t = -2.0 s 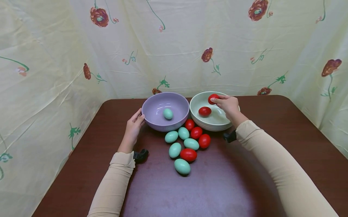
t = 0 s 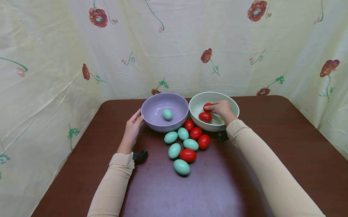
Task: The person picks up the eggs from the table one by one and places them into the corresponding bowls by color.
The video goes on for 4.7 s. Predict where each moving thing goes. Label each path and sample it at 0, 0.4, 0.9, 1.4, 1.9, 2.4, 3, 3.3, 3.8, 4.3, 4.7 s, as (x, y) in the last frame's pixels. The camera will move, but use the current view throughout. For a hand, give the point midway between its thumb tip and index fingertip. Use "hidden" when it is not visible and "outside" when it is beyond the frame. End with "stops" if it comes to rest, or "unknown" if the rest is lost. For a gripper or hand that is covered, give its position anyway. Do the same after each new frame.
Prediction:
right hand: (208, 106) (208, 108) (211, 103) (213, 112) (210, 127) (209, 134) (207, 137) (205, 137) (203, 138) stops

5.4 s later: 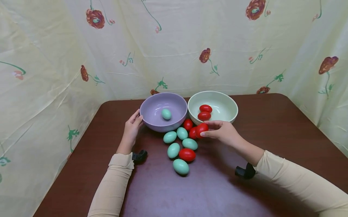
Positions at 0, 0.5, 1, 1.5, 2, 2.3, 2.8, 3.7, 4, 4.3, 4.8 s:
red egg: (202, 130) (207, 117) (206, 107) (203, 105) (200, 103) (199, 103) (198, 104) (197, 108) (197, 110) stops
right hand: (202, 128) (207, 114) (207, 104) (203, 101) (201, 101) (200, 100) (199, 101) (196, 106) (198, 107) stops

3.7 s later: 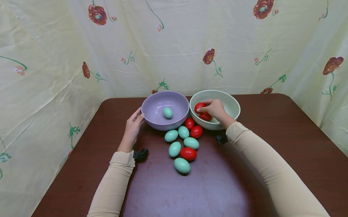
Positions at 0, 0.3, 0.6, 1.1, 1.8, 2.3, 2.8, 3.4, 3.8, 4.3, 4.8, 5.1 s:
right hand: (199, 106) (200, 107) (200, 109) (201, 109) (202, 105) (201, 123) (194, 143) (190, 148) (188, 148) (188, 150) (188, 152) (187, 153)

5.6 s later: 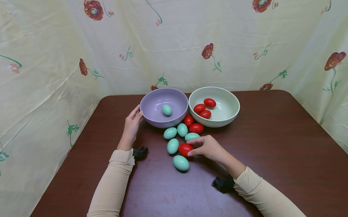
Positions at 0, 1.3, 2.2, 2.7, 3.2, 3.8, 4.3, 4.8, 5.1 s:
red egg: (186, 150) (190, 143) (199, 129) (204, 121) (209, 113) (214, 107) (215, 104) (214, 102) (211, 102)
right hand: (186, 149) (191, 141) (201, 127) (206, 118) (211, 110) (216, 104) (216, 101) (215, 99) (213, 99)

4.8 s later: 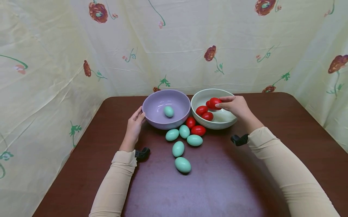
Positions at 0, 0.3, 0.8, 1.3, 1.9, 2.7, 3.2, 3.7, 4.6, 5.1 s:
red egg: (216, 104) (213, 104) (212, 105) (211, 106) (211, 108) (211, 110) (214, 112) stops
right hand: (218, 101) (215, 101) (214, 103) (214, 104) (213, 107) (212, 109) (213, 106) (203, 114) (189, 144) (186, 154)

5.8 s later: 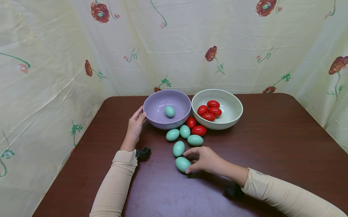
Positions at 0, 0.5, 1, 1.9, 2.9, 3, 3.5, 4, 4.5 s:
mint green egg: (183, 165) (183, 165) (184, 157) (180, 126) (169, 111) (169, 111) (170, 111) (169, 112) (169, 115)
right hand: (183, 164) (182, 166) (184, 158) (178, 125) (167, 111) (168, 110) (168, 110) (167, 113) (168, 115)

